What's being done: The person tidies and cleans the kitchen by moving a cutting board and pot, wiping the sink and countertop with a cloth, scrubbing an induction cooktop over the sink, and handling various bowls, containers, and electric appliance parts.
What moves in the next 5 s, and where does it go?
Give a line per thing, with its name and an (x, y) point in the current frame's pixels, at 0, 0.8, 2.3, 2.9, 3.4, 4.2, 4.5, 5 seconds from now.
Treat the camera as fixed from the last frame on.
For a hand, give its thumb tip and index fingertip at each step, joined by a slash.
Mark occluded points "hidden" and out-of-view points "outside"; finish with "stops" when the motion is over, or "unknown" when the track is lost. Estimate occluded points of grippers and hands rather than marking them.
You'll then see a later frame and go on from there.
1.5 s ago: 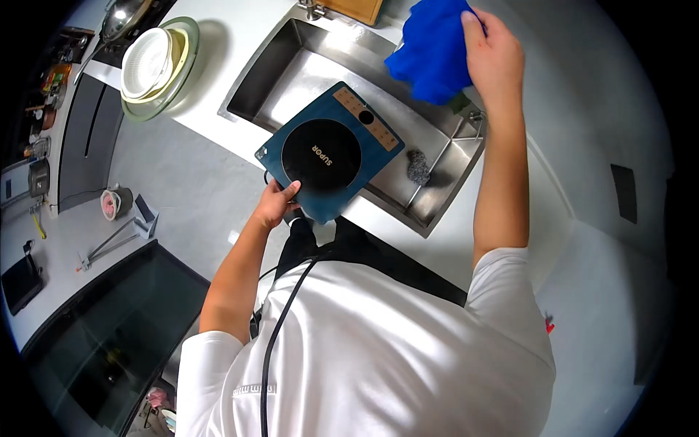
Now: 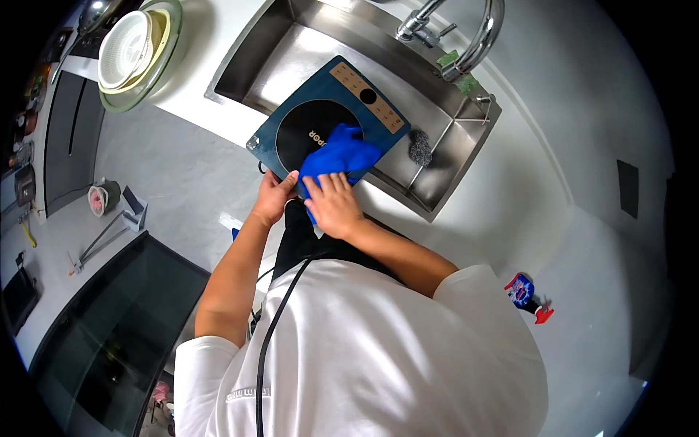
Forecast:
teal induction cooktop with cord: (328, 131) (322, 136) (318, 130) stops
blue cleaning cloth: (339, 161) (350, 143) (287, 146) (312, 181) (302, 160) (265, 132) (257, 147) (322, 186)
left hand: (296, 173)/(291, 165) (295, 173)/(290, 163) (293, 177)/(288, 166) (264, 160)/(279, 159) (265, 159)/(276, 159) (252, 158)/(280, 153) (235, 158)/(275, 146) (258, 153)/(284, 152)
right hand: (308, 203)/(308, 178) (346, 141)/(364, 113) (298, 167)/(287, 152) (325, 197)/(308, 185) (305, 154)/(293, 135) (267, 146)/(258, 130) (268, 170)/(256, 160) (345, 201)/(328, 199)

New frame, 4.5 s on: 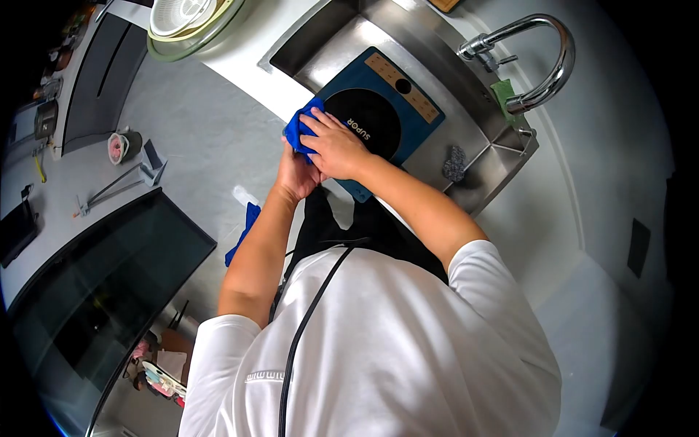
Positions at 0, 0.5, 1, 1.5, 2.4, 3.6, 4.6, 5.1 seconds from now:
teal induction cooktop with cord: (365, 121) (366, 122) (367, 123) (366, 125) (403, 220) (559, 279) (555, 266) (557, 265)
blue cleaning cloth: (305, 127) (358, 179) (361, 164) (477, 211) (482, 232) stops
left hand: (282, 133)/(322, 130) (304, 133)/(330, 138) (303, 133)/(329, 135) (304, 133)/(325, 129) (385, 169)/(390, 177) (454, 273)/(454, 259) (569, 265)/(566, 258) (573, 272)/(571, 268)
right hand: (313, 152)/(303, 139) (382, 199)/(367, 193) (379, 193)/(370, 183) (478, 226)/(486, 216) (443, 276)/(440, 259) (535, 317)/(539, 309) (544, 286)/(543, 281) (546, 282)/(532, 282)

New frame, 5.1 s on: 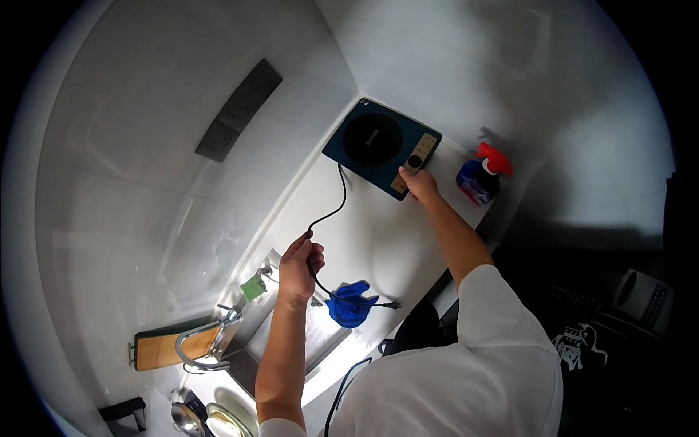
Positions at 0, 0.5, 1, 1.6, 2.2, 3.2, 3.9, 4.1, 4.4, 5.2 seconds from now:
stack of basins and colanders: (227, 421) (227, 421) (227, 421) (227, 421) (227, 421) (227, 421) (231, 427) (230, 426) (244, 416) (277, 377)
left hand: (307, 240)/(312, 233) (300, 200)/(307, 196) (274, 238)/(289, 235) (294, 264)/(303, 259) (271, 421)/(277, 414) outside (243, 433)/(245, 430) outside/(244, 432) (253, 428)/(256, 422) (283, 403)/(284, 396)
right hand: (400, 168)/(411, 185) (344, 283)/(354, 278) (341, 99)/(349, 97) (328, 172)/(330, 164) (296, 391)/(297, 387) (241, 426)/(241, 422) (242, 427)/(243, 424) (246, 428)/(247, 424) (269, 420)/(272, 417) (309, 380)/(313, 376)

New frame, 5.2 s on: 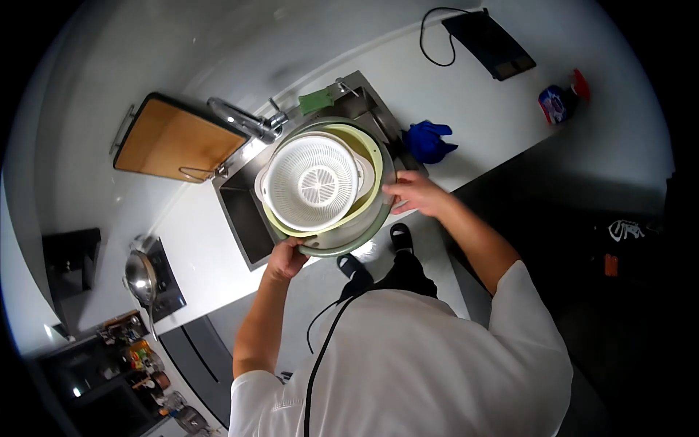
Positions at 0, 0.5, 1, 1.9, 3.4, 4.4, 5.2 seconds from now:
blue cleaning cloth: (429, 142) (424, 148) (442, 159) (385, 185) (458, 126) (435, 134) (292, 250)
stack of basins and colanders: (323, 186) (350, 135) (375, 119) (349, 122) (494, 25) (488, 25) (488, 25)
left hand: (303, 238)/(308, 229) (314, 198)/(319, 189) (339, 186)/(342, 178) (307, 198)/(310, 189) (484, 46)/(484, 44) (429, 124)/(411, 121) (304, 281)/(297, 274)
right hand: (385, 184)/(385, 187) (428, 145)/(428, 135) (465, 148)/(451, 133) (392, 152)/(370, 149) (556, 75)/(543, 78) (453, 113)/(454, 90) (302, 265)/(284, 265)

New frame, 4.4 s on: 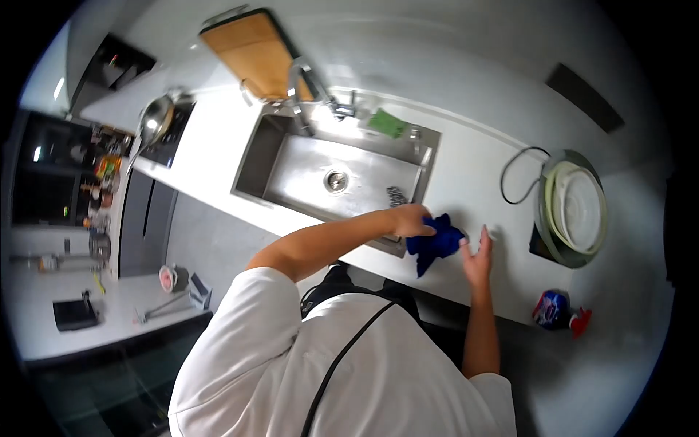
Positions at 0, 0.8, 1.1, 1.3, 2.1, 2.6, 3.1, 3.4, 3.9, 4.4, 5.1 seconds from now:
blue cleaning cloth: (434, 241) (263, 211) (248, 209) (228, 199) (200, 175) hidden hidden hidden hidden hidden (186, 171)
left hand: (433, 233)/(428, 215) (252, 240)/(254, 230) (227, 232)/(228, 224) (208, 236)/(209, 230) (148, 240)/(151, 236) (131, 232)/(135, 232) (121, 243)/(126, 246) (109, 231)/(113, 233) (105, 217)/(110, 221) (99, 202)/(103, 203) (102, 210)/(105, 209)
right hand: (464, 241)/(485, 225) (263, 227)/(252, 215) (249, 222)/(238, 213) (229, 211)/(217, 204) (205, 183)/(199, 170) (150, 217)/(152, 213) (133, 218)/(135, 215) (125, 200)/(127, 196) (111, 181)/(114, 183) stops

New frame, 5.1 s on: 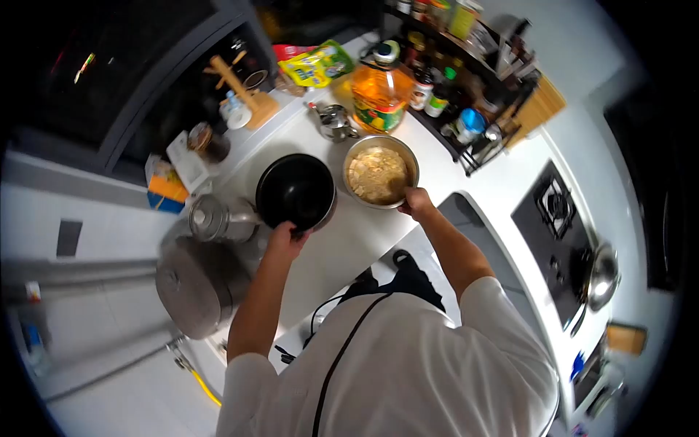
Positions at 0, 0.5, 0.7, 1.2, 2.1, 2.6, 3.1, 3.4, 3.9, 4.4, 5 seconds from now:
black rice cooker inner pot: (296, 193) (345, 215) (405, 219) (508, 188) (536, 154) (537, 154) (531, 148) (533, 165) (589, 293) (600, 335) (593, 312)
steel bowl of food: (380, 172) (473, 232) (510, 262) (553, 288) (565, 294) (577, 294) (577, 311) (568, 341) (580, 382) (592, 384) (599, 374)
left hand: (294, 223)/(297, 219) (332, 247)/(336, 240) (395, 248)/(396, 240) (505, 208)/(501, 203) (533, 165)/(530, 165) (544, 169)/(525, 171) (535, 170)/(531, 172) (531, 187)/(530, 188) (590, 305)/(588, 302) (594, 341)/(593, 339) (587, 321)/(587, 319)
right hand: (402, 188)/(399, 192) (476, 257)/(470, 261) (500, 284)/(495, 287) (530, 308)/(525, 309) (524, 315)/(520, 313) (533, 311)/(529, 309) (532, 319)/(529, 319) (524, 341)/(519, 340) (535, 378)/(533, 375) (556, 372)/(555, 369) (560, 363)/(558, 361)

